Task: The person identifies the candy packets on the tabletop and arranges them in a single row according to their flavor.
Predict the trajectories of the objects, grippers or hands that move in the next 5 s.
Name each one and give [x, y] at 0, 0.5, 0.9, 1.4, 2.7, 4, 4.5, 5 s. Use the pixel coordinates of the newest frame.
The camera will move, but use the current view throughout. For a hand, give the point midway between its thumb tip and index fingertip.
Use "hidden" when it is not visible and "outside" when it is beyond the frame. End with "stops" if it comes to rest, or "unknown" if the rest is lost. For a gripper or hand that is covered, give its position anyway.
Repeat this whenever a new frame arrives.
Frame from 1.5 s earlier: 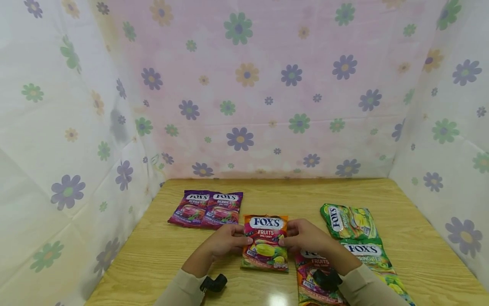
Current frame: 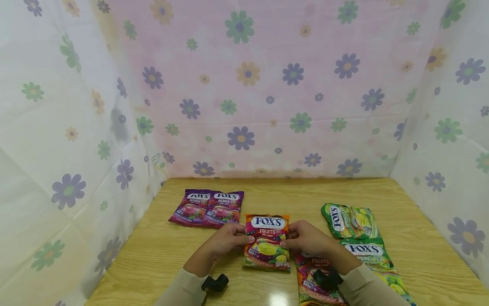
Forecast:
orange Fox's Fruits candy packet: [267, 242] [266, 241] [266, 229] [266, 209] [261, 193] [259, 197] [259, 202] [258, 206]
left hand: [249, 240] [249, 236] [243, 229] [245, 204] [238, 190] [236, 195] [236, 199] [237, 201]
right hand: [277, 244] [277, 235] [278, 224] [279, 205] [272, 194] [272, 198] [272, 202] [270, 204]

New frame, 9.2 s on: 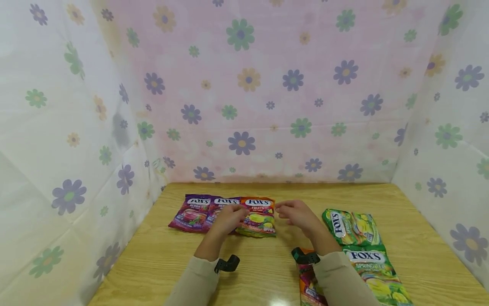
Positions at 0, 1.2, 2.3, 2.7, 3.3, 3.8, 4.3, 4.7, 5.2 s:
orange Fox's Fruits candy packet: [311, 282] [311, 282] [311, 282] [312, 270] [305, 262] [305, 262] [307, 256] [305, 252] [305, 248]
left hand: [244, 209] [284, 236] [291, 248] [285, 240] [281, 231] [285, 235] [292, 244] [292, 243] [290, 238]
right hand: [271, 207] [311, 223] [317, 216] [314, 222] [310, 233] [310, 230] [313, 223] [313, 221] [312, 226]

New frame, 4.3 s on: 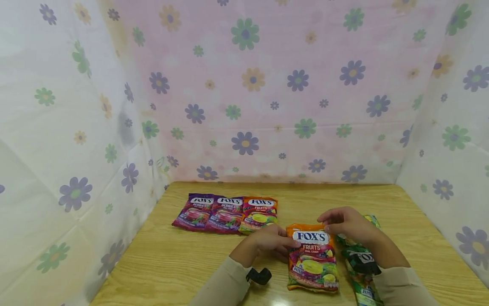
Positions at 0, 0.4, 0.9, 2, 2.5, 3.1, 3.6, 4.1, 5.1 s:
orange Fox's Fruits candy packet: [312, 258] [311, 253] [309, 249] [306, 221] [306, 212] [304, 206] [302, 203] [300, 206] [298, 212]
left hand: [295, 244] [295, 243] [292, 239] [287, 221] [288, 220] [283, 213] [280, 210] [279, 212] [278, 217]
right hand: [316, 224] [316, 222] [315, 227] [312, 222] [312, 214] [315, 207] [315, 207] [313, 210] [312, 216]

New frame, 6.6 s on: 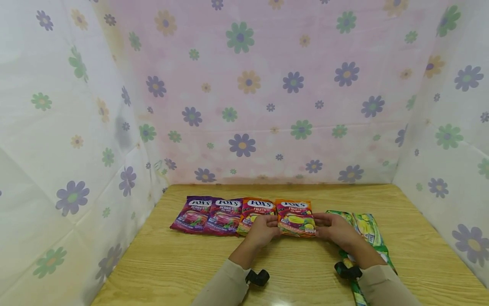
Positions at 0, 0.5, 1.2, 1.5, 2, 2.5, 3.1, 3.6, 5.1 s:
left hand: [276, 224] [276, 223] [277, 221] [277, 220] [284, 222] [308, 225] [342, 239] [340, 243] [331, 231]
right hand: [307, 222] [307, 222] [307, 222] [309, 221] [319, 211] [339, 202] [357, 206] [361, 209] [367, 202]

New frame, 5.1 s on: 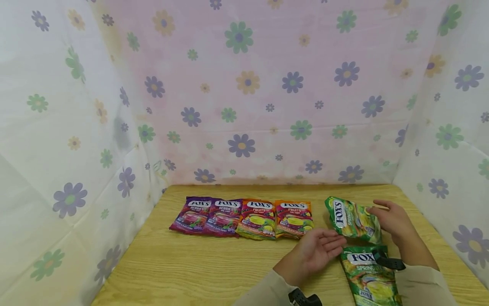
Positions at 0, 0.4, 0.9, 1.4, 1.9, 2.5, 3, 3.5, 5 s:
green Fox's candy packet: [354, 221] [351, 215] [349, 213] [346, 212] [342, 210] [338, 211] [338, 213] [337, 216] [334, 220]
left hand: [331, 232] [325, 224] [319, 221] [314, 218] [308, 213] [304, 209] stops
right hand: [367, 202] [365, 200] [366, 198] [361, 199] [356, 203] [352, 209] [351, 213] [348, 222] [346, 230]

